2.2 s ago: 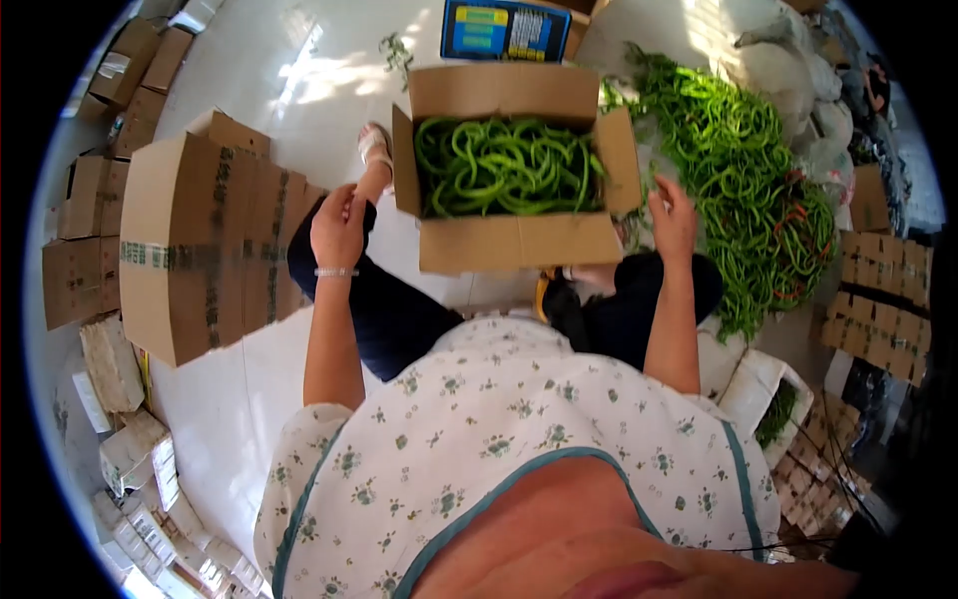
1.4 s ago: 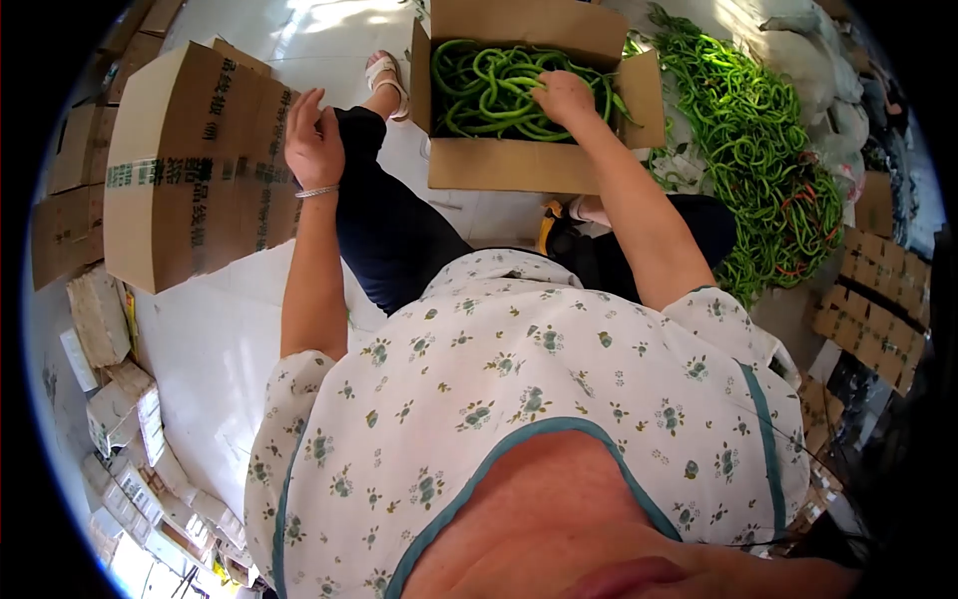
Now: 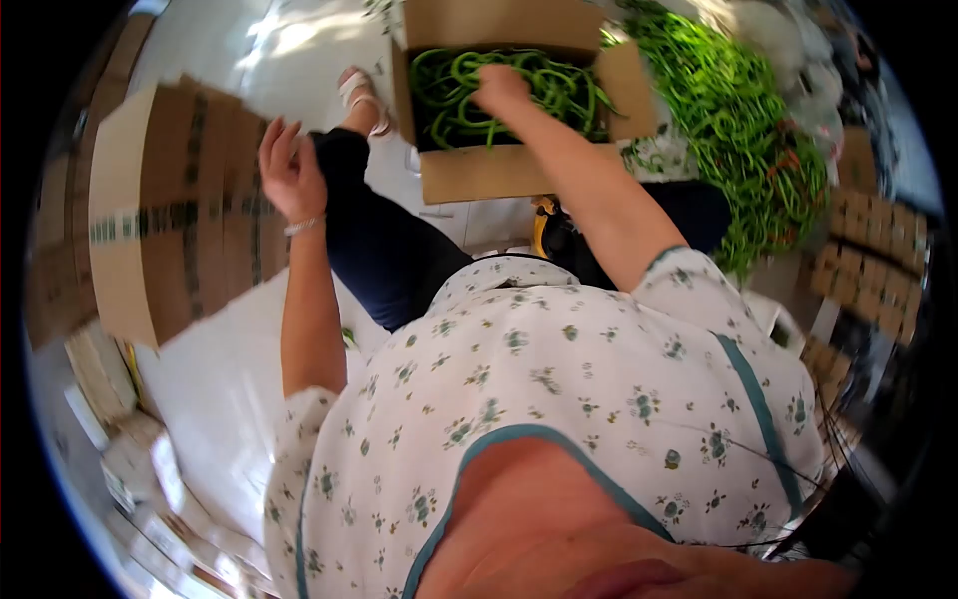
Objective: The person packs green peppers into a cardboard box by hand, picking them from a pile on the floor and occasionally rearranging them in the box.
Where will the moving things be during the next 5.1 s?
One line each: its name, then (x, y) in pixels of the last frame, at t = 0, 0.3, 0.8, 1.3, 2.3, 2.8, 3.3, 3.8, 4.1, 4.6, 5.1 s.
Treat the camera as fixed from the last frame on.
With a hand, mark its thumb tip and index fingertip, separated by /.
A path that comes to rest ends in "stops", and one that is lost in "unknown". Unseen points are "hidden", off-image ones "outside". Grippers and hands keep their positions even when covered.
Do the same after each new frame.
small bunch of green peppers: (550, 30) (594, 29) (727, 328) (673, 261) hidden hidden hidden hidden hidden hidden hidden
curved green pepper: hidden hidden hidden hidden (641, 134) (655, 147) (657, 207) (640, 216) (640, 216) (640, 216) hidden
left hand: (306, 135)/(299, 121) (317, 116)/(315, 107) (358, 101)/(358, 93) (364, 88)/(359, 81) (341, 66)/(317, 37) (340, 70)/(318, 45) (318, 78)/(298, 55) (337, 72)/(322, 47) (338, 72)/(322, 51) (350, 68)/(333, 49) (341, 75)/(322, 58)
right hand: (476, 93)/(481, 87) (596, 57)/(590, 41) (731, 321)/(731, 318) (678, 253)/(675, 257) (644, 145)/(652, 140) (666, 149)/(665, 146) (666, 213)/(662, 211) (668, 178)/(671, 170) (662, 173)/(659, 169) (662, 191)/(667, 189) (643, 175)/(645, 168)

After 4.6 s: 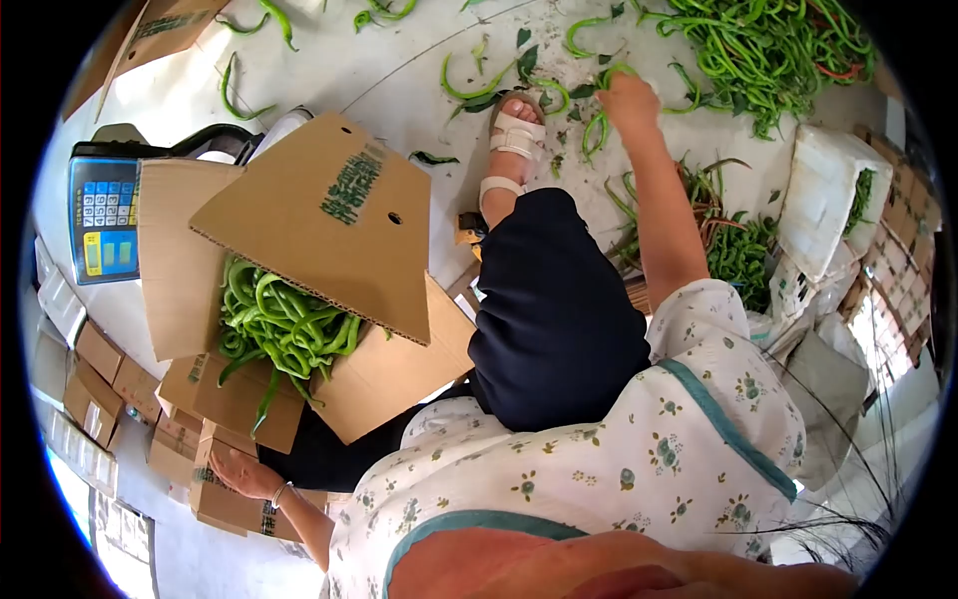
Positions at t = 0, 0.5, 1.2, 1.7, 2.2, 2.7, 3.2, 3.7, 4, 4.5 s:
handful of pepper scraps and leaves: hidden hidden (491, 45) (568, 30) (537, 51) (890, 256) hidden hidden hidden hidden
long green pepper: hidden hidden hidden hidden hidden hidden hidden (741, 88) (583, 68) (525, 46)
right hand: (603, 98)/(612, 85) (564, 73)/(560, 58) (511, 61)/(504, 49) (557, 51)/(577, 18) (536, 62)/(551, 49) (889, 264)/(888, 271) (679, 99)/(693, 91) (725, 101)/(728, 103) (602, 92)/(618, 94) (796, 176)/(788, 158)

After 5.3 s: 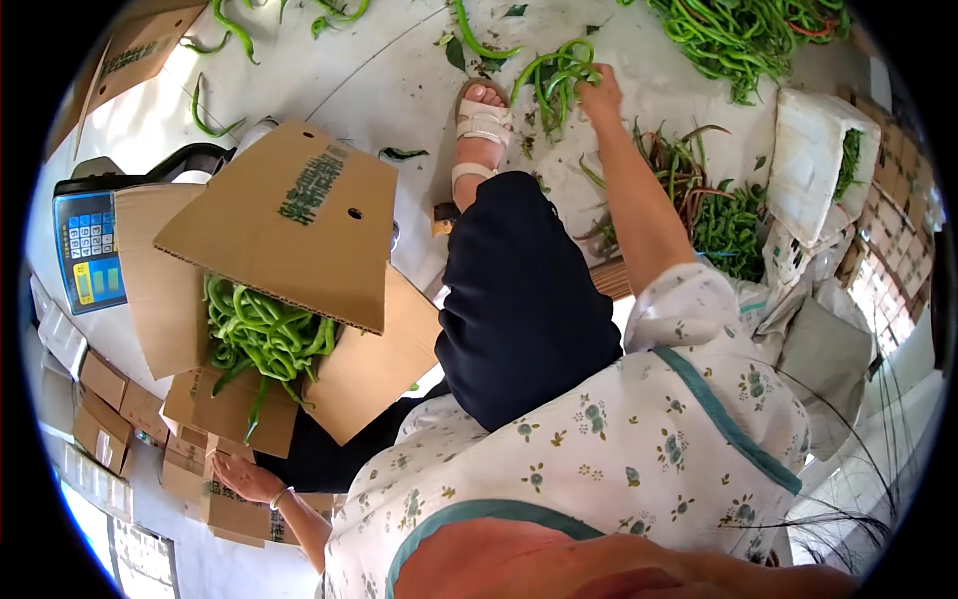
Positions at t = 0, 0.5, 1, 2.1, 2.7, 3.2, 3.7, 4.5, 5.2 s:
long green pepper: (473, 36) (473, 36) (461, 2) hidden hidden hidden hidden hidden hidden
handful of curly green peppers: hidden hidden hidden outside outside (507, 41) stops
slender green pepper: hidden hidden hidden hidden hidden (621, 58) (766, 226) hidden hidden
left hand: (230, 456)/(214, 453) (230, 455)/(214, 452) (231, 458)/(216, 455) (227, 460)/(211, 456) (215, 456)/(203, 451) (226, 466)/(213, 459) (243, 493)/(228, 492) (295, 460)/(280, 441) (261, 494)/(245, 493)
right hand: (571, 79)/(588, 69) (593, 37)/(599, 31) (481, 40)/(496, 37) outside outside (610, 57)/(626, 52) (789, 278)/(786, 257) (829, 296)/(830, 284) (613, 183)/(618, 169)

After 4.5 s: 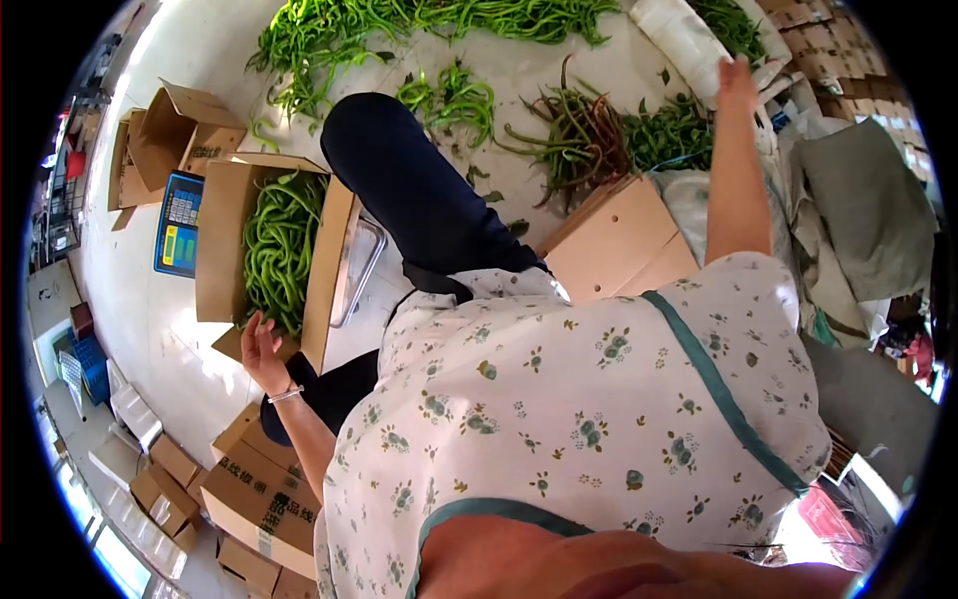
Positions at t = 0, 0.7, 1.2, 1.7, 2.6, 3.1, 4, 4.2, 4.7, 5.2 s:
open cardboard box of green peppers: (277, 252) (277, 252) (277, 252) (277, 252) (281, 258) (298, 272) stops
small green pepper: hidden hidden hidden hidden hidden hidden hidden hidden (290, 246) (556, 43)
left hand: (260, 328)/(256, 315) (240, 409)/(228, 410) (247, 374)/(227, 374) (277, 354)/(272, 349) (305, 348)/(316, 348) (315, 368)/(312, 367) (318, 215)/(318, 219) (333, 209)/(315, 209) (272, 254)/(270, 241) (352, 308)/(358, 287)
right hand: (732, 67)/(724, 61) (508, 134)/(518, 131) (450, 109)/(466, 110) (455, 126)/(457, 130) (325, 204)/(338, 202) (350, 229)/(365, 223) (323, 228)/(321, 223) (320, 226)/(319, 223) (316, 251)/(317, 222) (571, 45)/(560, 45)

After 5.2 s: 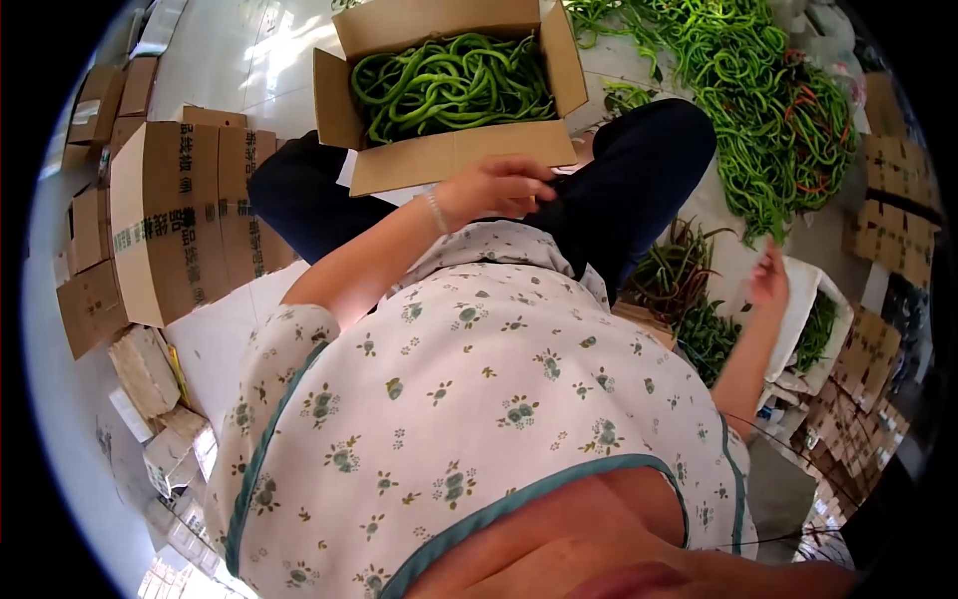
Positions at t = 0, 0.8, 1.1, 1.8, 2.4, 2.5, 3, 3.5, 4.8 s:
left hand: (535, 181)/(549, 175) (340, 123)/(345, 112) (376, 91)/(383, 77) (414, 103)/(430, 79) (445, 104)/(447, 70) (445, 104)/(447, 71) (443, 104)/(445, 69) (438, 99)/(440, 63) (449, 110)/(447, 67)
right hand: (783, 249)/(775, 240) (566, 32)/(560, 28) (521, 68)/(522, 55) (508, 99)/(488, 69) (470, 117)/(453, 77) (469, 117)/(452, 78) (468, 121)/(448, 81) (472, 117)/(449, 72) (492, 122)/(461, 77)

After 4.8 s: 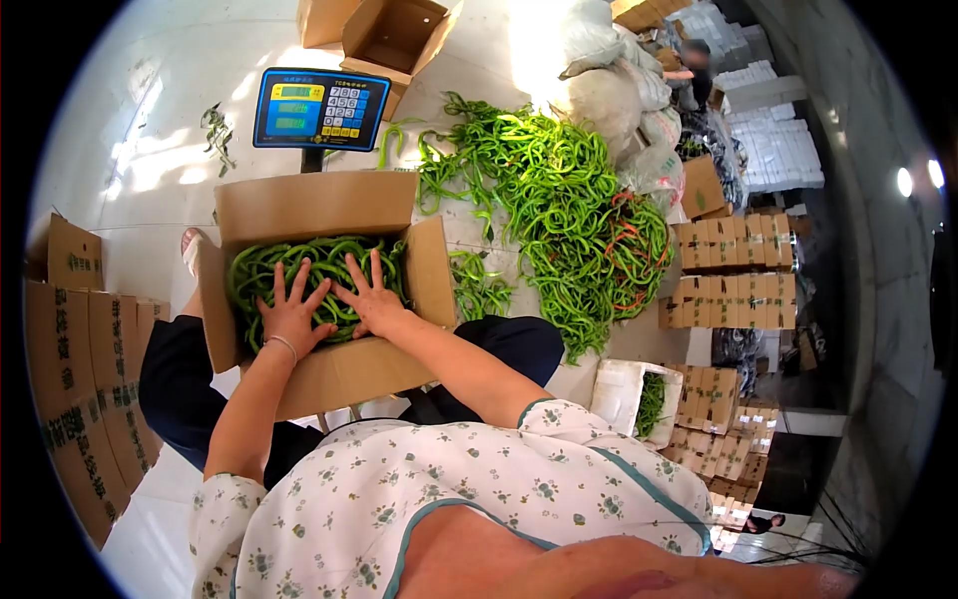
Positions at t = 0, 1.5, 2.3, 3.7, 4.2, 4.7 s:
left hand: (330, 332)/(326, 283) (194, 323)/(188, 315) (259, 349)/(265, 348) (215, 300)/(202, 301) (205, 291)/(198, 289) (315, 341)/(324, 281)
right hand: (362, 334)/(333, 284) (450, 303)/(460, 292) (431, 297)/(440, 294) (435, 278)/(440, 279) (436, 279)/(447, 286) (338, 340)/(329, 294)

